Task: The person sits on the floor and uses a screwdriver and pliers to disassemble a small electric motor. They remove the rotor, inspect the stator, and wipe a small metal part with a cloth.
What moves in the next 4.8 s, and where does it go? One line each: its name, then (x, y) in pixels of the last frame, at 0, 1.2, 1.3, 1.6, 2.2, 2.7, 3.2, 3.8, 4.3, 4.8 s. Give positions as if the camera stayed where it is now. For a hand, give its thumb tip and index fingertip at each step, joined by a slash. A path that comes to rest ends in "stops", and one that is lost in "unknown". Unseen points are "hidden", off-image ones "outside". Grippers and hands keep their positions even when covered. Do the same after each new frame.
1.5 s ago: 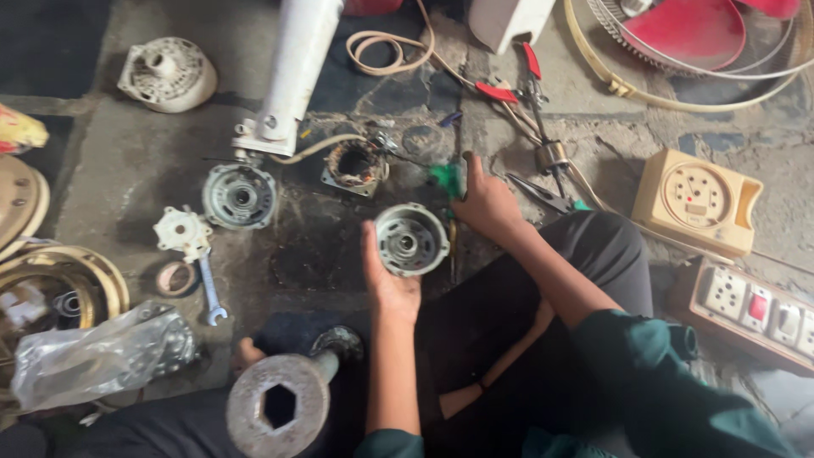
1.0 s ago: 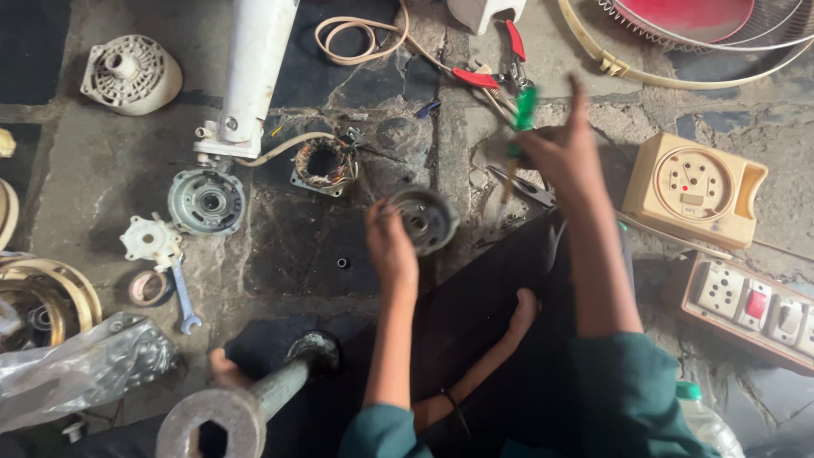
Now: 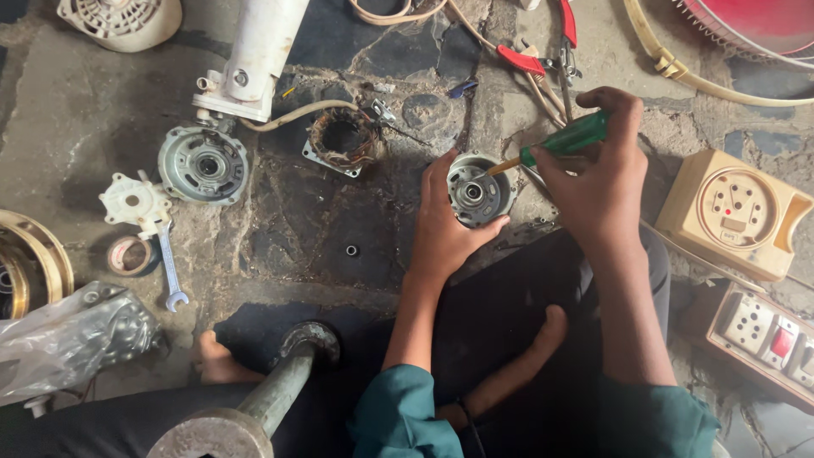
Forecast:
round metal motor end cover: (478, 191) (506, 191) (507, 191) (510, 189) (510, 191) (511, 204) (514, 206) (507, 205) stops
green-handled screwdriver: (537, 155) (546, 179) (547, 188) (548, 188) (546, 193) (536, 211) (539, 222) (546, 219) (536, 216) (529, 211)
left hand: (508, 222)/(455, 151) (532, 220)/(481, 152) (532, 219)/(482, 152) (536, 217)/(485, 150) (534, 219)/(486, 152) (538, 229)/(489, 168) (545, 229)/(483, 173) (533, 234)/(477, 172) stops
right hand: (538, 148)/(596, 99) (551, 183)/(581, 157) (563, 203)/(569, 171) (566, 211)/(556, 179) (563, 211)/(546, 189) (572, 248)/(546, 205) (579, 267)/(550, 213) (576, 261)/(558, 211) (563, 253)/(541, 203) (567, 254)/(533, 202)

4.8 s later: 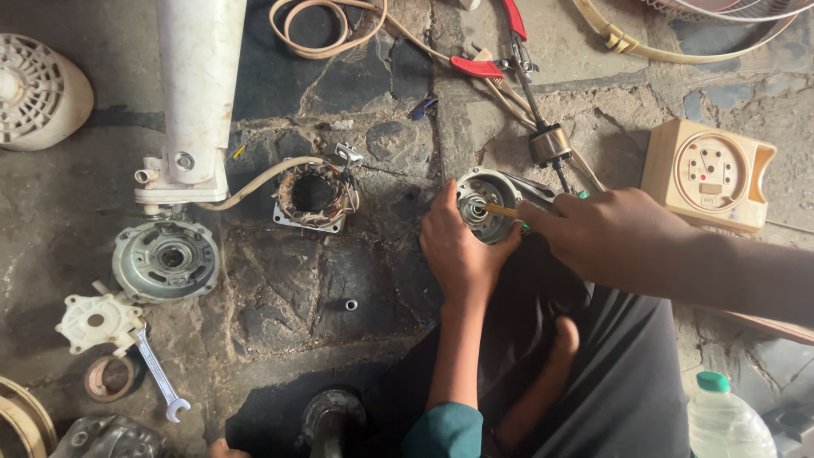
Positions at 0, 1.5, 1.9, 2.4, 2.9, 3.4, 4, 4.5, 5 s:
round metal motor end cover: (486, 206) (489, 206) (487, 205) (482, 206) (445, 216) (460, 218) (460, 218) (473, 208) (477, 207)
green-handled screwdriver: (513, 214) (522, 227) (514, 227) (573, 248) (579, 249) (590, 252) (573, 252) (523, 220) (520, 203)
left hand: (518, 224)/(450, 181) (523, 225)/(453, 179) (527, 225)/(449, 179) (507, 220)/(440, 178) (426, 234)/(413, 238) (430, 252)/(420, 255) (475, 248)/(409, 215) (512, 235)/(431, 172) (518, 226)/(438, 170)
right hand: (558, 249)/(514, 204) (562, 262)/(530, 219) (552, 269)/(525, 223) (582, 281)/(587, 237) (587, 279)/(597, 237) (598, 279)/(607, 236) (586, 280)/(583, 235) (541, 240)/(524, 210) (536, 217)/(521, 189)

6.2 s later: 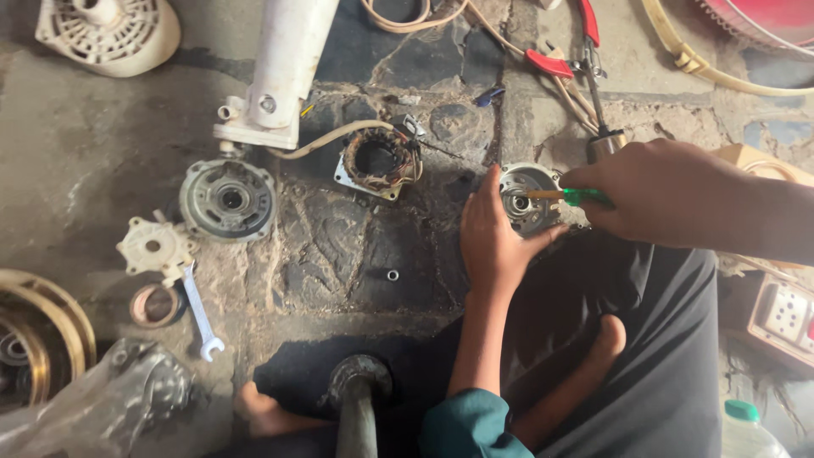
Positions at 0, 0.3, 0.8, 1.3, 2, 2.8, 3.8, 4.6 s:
round metal motor end cover: (527, 201) (533, 205) (543, 212) (536, 208) (536, 208) (531, 215) (513, 218) (508, 211)
green-handled screwdriver: (568, 196) (568, 216) (593, 240) (592, 220) (581, 227) (568, 238) (629, 254) (572, 245)
left hand: (564, 227)/(493, 166) (572, 234)/(500, 173) (574, 240)/(509, 180) (568, 238)/(505, 175) (569, 235)/(503, 175) (564, 241)/(499, 188) (510, 224)/(468, 204) (523, 249)/(470, 170)
right hand: (594, 213)/(563, 187) (609, 245)/(572, 210) (618, 270)/(593, 224) (620, 244)/(583, 212) (614, 251)/(576, 217) (602, 271)/(570, 226) (633, 290)/(644, 243) (587, 273)/(569, 229)

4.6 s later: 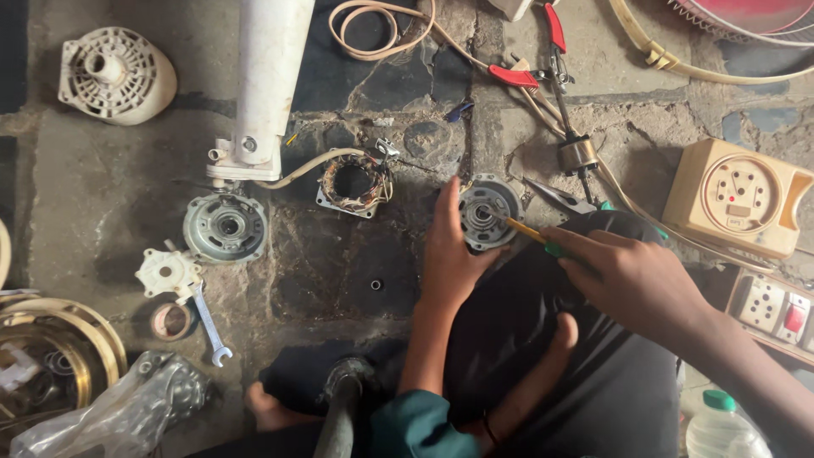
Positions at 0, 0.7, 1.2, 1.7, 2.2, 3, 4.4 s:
round metal motor end cover: (487, 214) (515, 225) (518, 225) (519, 224) (522, 230) (525, 230) (505, 209)
green-handled screwdriver: (548, 243) (574, 236) (561, 231) (551, 221) (539, 232) (543, 238) (483, 141)
left hand: (507, 247)/(450, 177) (532, 266)/(492, 176) (536, 265)/(490, 179) (538, 262)/(496, 183) (542, 258)/(504, 190) (546, 262)/(504, 193) (543, 239)/(465, 188)
right hand: (563, 270)/(545, 228) (591, 265)/(576, 227) (575, 248)/(558, 218) (568, 234)/(550, 217) (582, 266)/(546, 231) (580, 280)/(558, 232) (514, 219)/(534, 167)

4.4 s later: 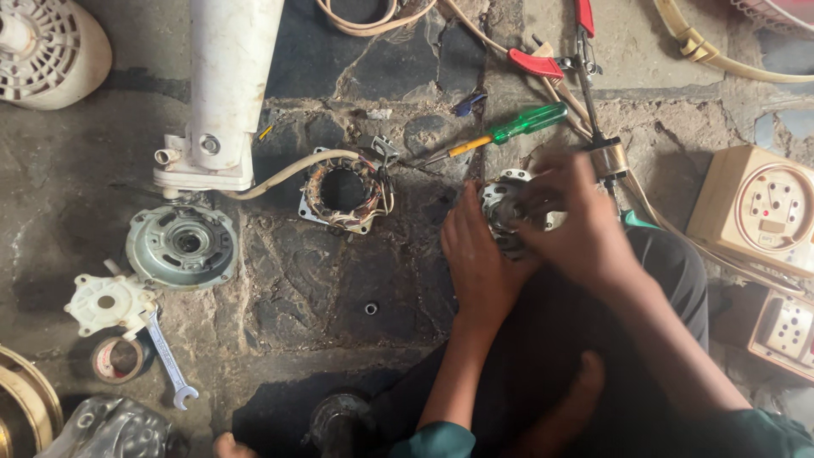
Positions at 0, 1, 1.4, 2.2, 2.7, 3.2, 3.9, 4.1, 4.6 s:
round metal motor end cover: (511, 210) (507, 211) (506, 213) (510, 210) (506, 210) (504, 206) (501, 202) (503, 199) (501, 191)
left hand: (550, 243)/(468, 185) (543, 237)/(473, 182) (550, 239)/(474, 182) (555, 240)/(477, 180) (549, 243)/(476, 179) (537, 241)/(474, 175) (532, 233)/(472, 172) (537, 234)/(474, 170) (530, 231)/(473, 161)
right hand: (521, 221)/(547, 164) (515, 229)/(501, 185) (525, 229)/(503, 183) (515, 211)/(510, 189) (509, 216)/(500, 176) (500, 215)/(498, 186) (490, 221)/(493, 186) (498, 206)/(497, 185) (488, 210)/(488, 179)

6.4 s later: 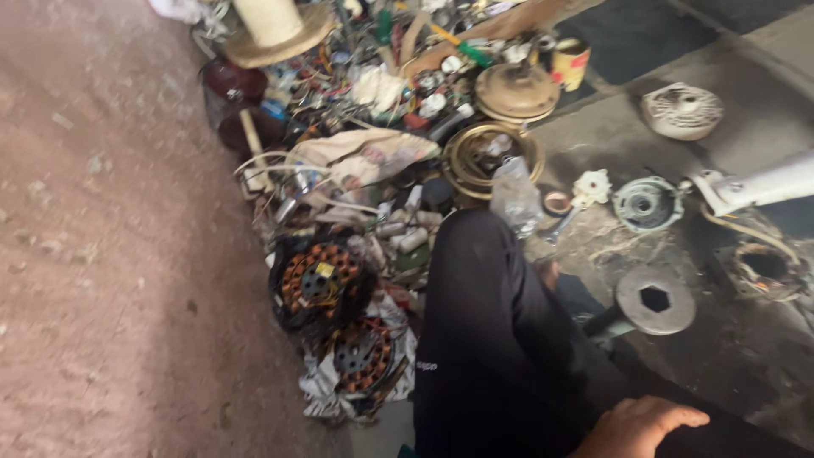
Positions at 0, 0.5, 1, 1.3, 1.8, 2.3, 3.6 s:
left hand: outside/(689, 424) outside/(669, 409) outside/(661, 429) (627, 448)/(634, 429) outside outside outside

